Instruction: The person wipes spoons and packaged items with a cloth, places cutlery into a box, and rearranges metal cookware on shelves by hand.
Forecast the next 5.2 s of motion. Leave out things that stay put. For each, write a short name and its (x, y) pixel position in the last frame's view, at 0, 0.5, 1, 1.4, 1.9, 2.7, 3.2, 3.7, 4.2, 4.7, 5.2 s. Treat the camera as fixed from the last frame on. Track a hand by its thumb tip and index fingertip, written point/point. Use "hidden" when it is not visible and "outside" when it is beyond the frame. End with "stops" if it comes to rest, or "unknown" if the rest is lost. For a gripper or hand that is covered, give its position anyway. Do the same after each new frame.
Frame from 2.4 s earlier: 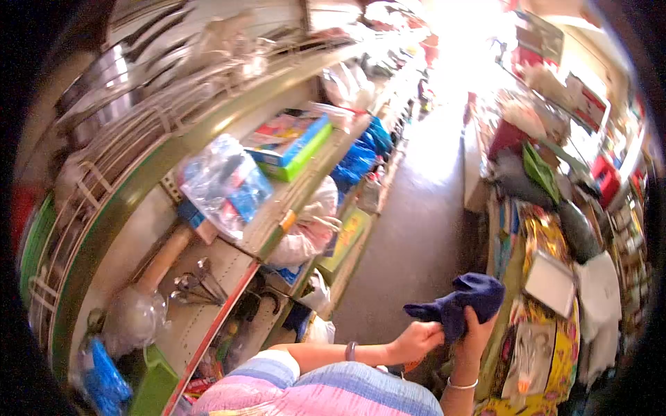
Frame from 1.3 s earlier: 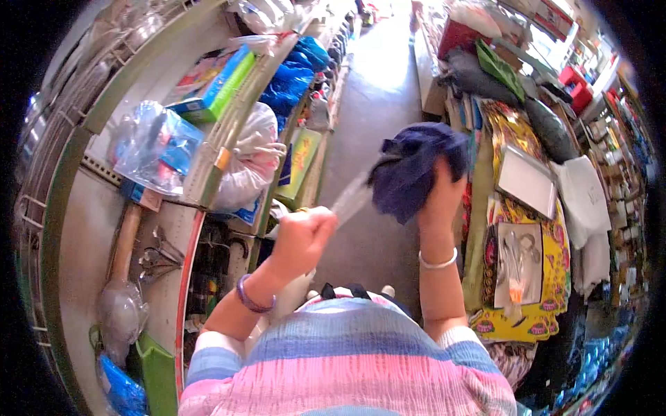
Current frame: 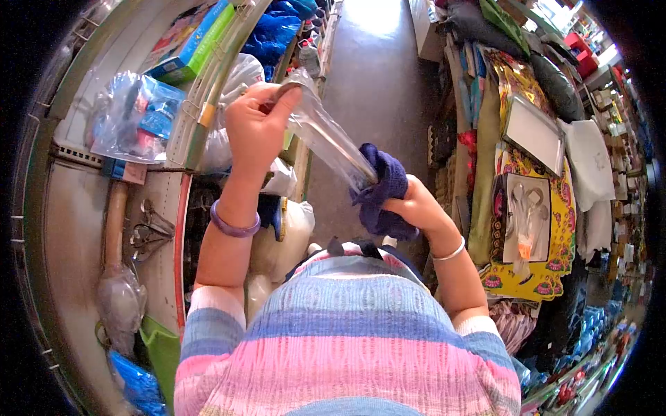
dark blue cloth: (383, 190) (395, 221) (391, 192) (463, 149) (463, 146) (468, 156) (426, 159) (437, 185) (559, 287) (556, 295) (552, 267)
packaged spoons with orange label: (331, 140) (345, 127) (407, 135) (437, 134) (432, 143) (399, 162) (385, 185) (403, 174) (454, 194) (529, 243) (535, 250)
left hand: (297, 91)/(292, 94) (283, 73)/(281, 84) (331, 105)/(332, 101) (366, 182)/(366, 165) (385, 197)/(392, 181) (395, 190)/(409, 155) (388, 206)/(413, 173) (399, 197)/(410, 177) (446, 204)/(456, 200) (518, 239)/(523, 241) (530, 247)/(532, 252)
right hand: (379, 206)/(370, 195) (404, 208)/(387, 190) (414, 156)/(407, 151) (459, 137)/(466, 127) (458, 134)/(463, 122) (471, 145)/(478, 136) (447, 152)/(447, 126) (442, 209)/(433, 167) (567, 309)/(573, 281) (560, 301)/(567, 284) (551, 274)/(556, 262)

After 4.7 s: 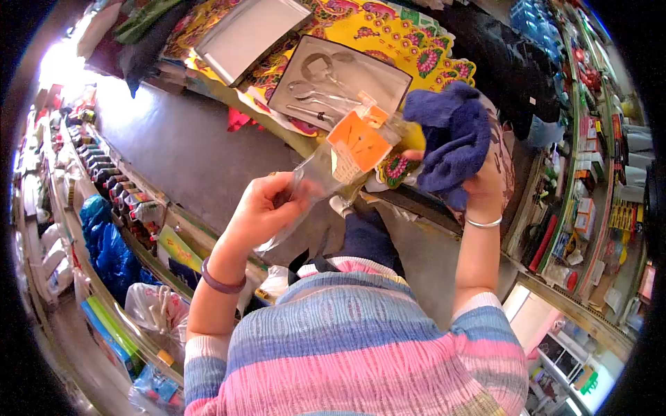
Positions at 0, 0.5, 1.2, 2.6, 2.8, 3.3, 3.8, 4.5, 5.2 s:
dark blue cloth: (451, 137) (399, 117) (399, 114) (470, 144) (460, 151) (468, 147) stops
packaged spoons with orange label: (325, 175) (345, 157) (342, 147) (346, 153) (349, 137) (361, 88) (363, 82) hidden hidden
left hand: (303, 204)/(313, 192) (336, 167)/(349, 161) (324, 161)/(335, 154) (312, 162)/(325, 155) (338, 136)/(348, 122) (346, 97)/(350, 91) (352, 92)/(358, 75) (205, 300)/(196, 295) outside
right hand: (461, 149)/(449, 101) (412, 125)/(401, 100) (409, 79)/(393, 80) (494, 111)/(498, 110) (481, 124)/(498, 113) (372, 100)/(368, 79) (366, 92)/(369, 81) (200, 232)/(188, 230) outside

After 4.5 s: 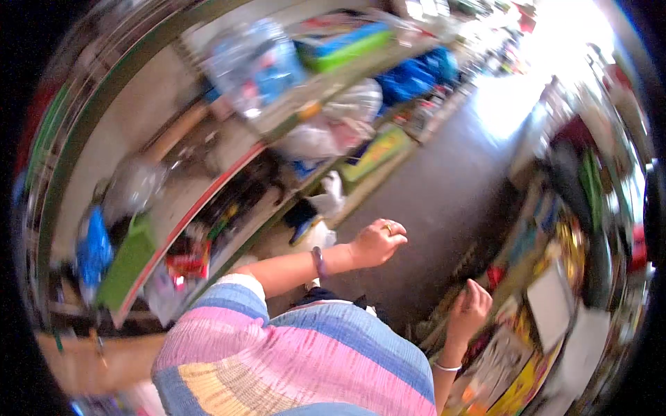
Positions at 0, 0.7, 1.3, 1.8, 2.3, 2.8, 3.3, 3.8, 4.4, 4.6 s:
dark blue cloth: outside outside outside outside outside outside outside outside (505, 356) (473, 322)
steel spoon: hidden (191, 160) (180, 154) (226, 141) (397, 219) (479, 314) (477, 374) (494, 356) (465, 270) (459, 263)
steel spoon: hidden hidden hidden (226, 143) (390, 213) (478, 305) (483, 365) (497, 341) (463, 251) (450, 243)
steel spoon: hidden hidden hidden (225, 144) (388, 209) (480, 289) (485, 361) (498, 337) (462, 248) (449, 238)
left hand: (395, 247)/(404, 240) (193, 183)/(193, 174) (183, 172)/(191, 166) (226, 156)/(234, 155) (374, 225)/(377, 232) (465, 308)/(464, 306) (470, 368)/(466, 368) (480, 351)/(477, 348) (443, 276)/(439, 273) (431, 266)/(431, 261)
right hand: (467, 292)/(473, 282) (202, 178)/(211, 167) (186, 163)/(191, 166) (228, 177)/(231, 171) (412, 211)/(412, 210) (493, 314)/(502, 306) (479, 409)/(480, 405) outside (522, 383)/(533, 356) (507, 330)/(504, 302)

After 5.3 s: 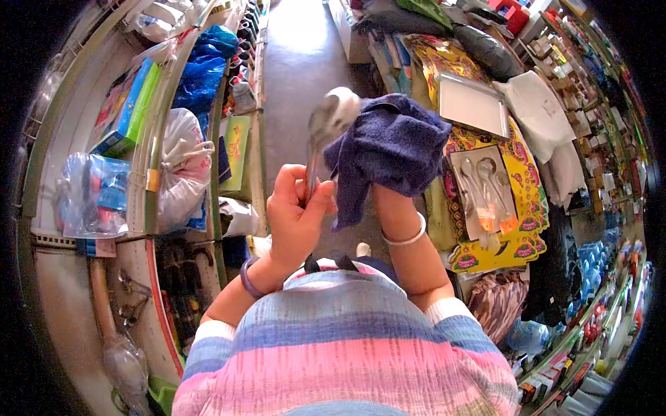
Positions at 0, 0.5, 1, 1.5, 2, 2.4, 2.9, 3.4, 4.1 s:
dark blue cloth: (389, 149) (389, 153) (363, 178) (359, 149) (349, 162) (368, 206) (474, 264) (495, 285) (505, 202)
steel spoon: (333, 166) (334, 169) (327, 181) (320, 157) (338, 109) (352, 169) (465, 210) (490, 187) (494, 183)
steel spoon: (317, 146) (323, 149) (320, 159) (303, 143) (305, 142) (388, 153) (455, 167) (478, 164) (494, 181)
steel spoon: (313, 145) (320, 147) (318, 158) (300, 142) (303, 141) (387, 151) (455, 165) (478, 163) hidden
left hand: (328, 183)/(315, 179) (315, 182)/(300, 175) (302, 188)/(292, 175) (305, 174)/(293, 172) (319, 171)/(311, 171) (338, 150)/(331, 154) (460, 185)/(456, 187) (481, 172)/(478, 180) (477, 192)/(477, 196)
right hand: (379, 142)/(364, 127) (368, 140)/(375, 124) (350, 183)/(341, 168) (356, 142)/(350, 137) (317, 156)/(317, 148) (352, 211)/(352, 196) (468, 258)/(474, 255) (506, 283)/(500, 273) (525, 201)/(515, 197)

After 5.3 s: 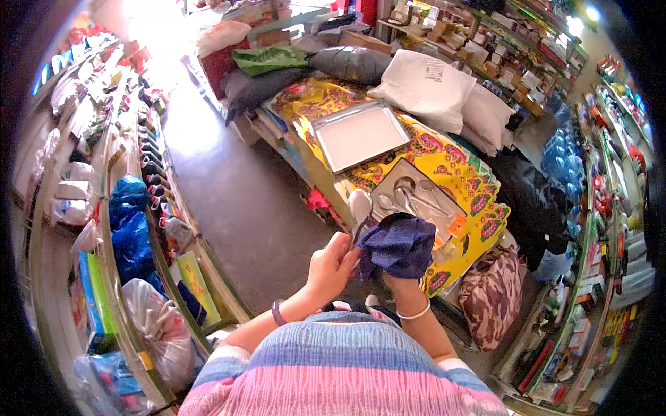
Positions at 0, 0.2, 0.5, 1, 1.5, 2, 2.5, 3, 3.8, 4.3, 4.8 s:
dark blue cloth: (398, 246) (400, 247) (412, 244) (383, 277) (399, 257) (388, 234) (382, 230) (400, 236) (393, 250) (366, 236) (375, 249)
steel spoon: (366, 231) (369, 231) (368, 243) (359, 269) (366, 251) (367, 236) (360, 244) (356, 240) (353, 257) (369, 224) (351, 229)
steel spoon: (356, 227) (362, 231) (370, 237) (367, 262) (370, 243) (367, 229) (367, 239) (362, 245) (365, 264) (366, 238) (322, 200)
left hand: (357, 252)/(349, 248) (362, 256)/(351, 251) (360, 258)/(350, 250) (348, 275)/(344, 262) (357, 261)/(348, 254) (365, 243)/(354, 244) (354, 246)/(346, 247) (341, 255)/(333, 254) (336, 264)/(334, 258) (353, 247)/(345, 248) (340, 227)/(337, 229)
right hand: (417, 234)/(393, 227) (417, 235)/(401, 232) (398, 234)/(392, 226) (370, 283)/(372, 276) (386, 254)/(381, 249) (374, 225)/(374, 220) (381, 221)/(380, 211) (406, 221)/(381, 211) (366, 262)/(363, 256) (357, 223)/(349, 220) (347, 243)/(345, 240)

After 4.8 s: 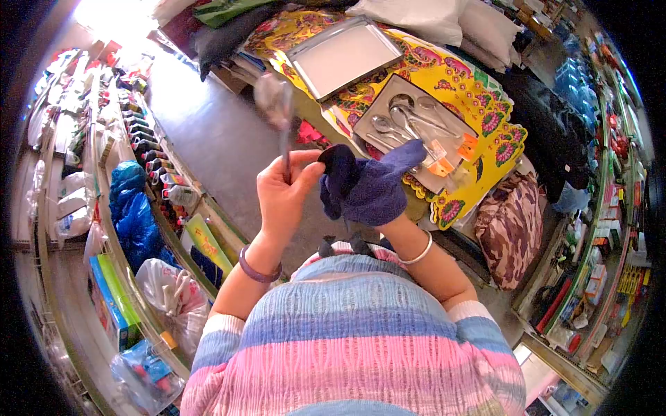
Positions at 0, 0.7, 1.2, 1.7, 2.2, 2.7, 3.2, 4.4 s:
dark blue cloth: (366, 184) (402, 234) (438, 254) (431, 216) (386, 168) (343, 219) (356, 181) (395, 224)
steel spoon: (335, 162) (317, 159) (421, 129) (413, 127) stops
steel spoon: (285, 135) (267, 109) (395, 99) (389, 128) (334, 176) (297, 220) (304, 185) (345, 176)
left hand: (313, 165)/(310, 167) (289, 134)/(288, 142) (400, 117)/(398, 123) (371, 141)/(375, 150) (315, 198)/(306, 199) (277, 233)/(272, 229) (290, 204)/(283, 205) (333, 151)/(332, 157)
right hand: (330, 181)/(329, 177) (391, 242)/(393, 233) (429, 248)/(432, 234) (410, 206)/(420, 187) (357, 178)/(357, 150) (322, 236)/(314, 221) (325, 183)/(329, 166) (370, 230)/(380, 225)

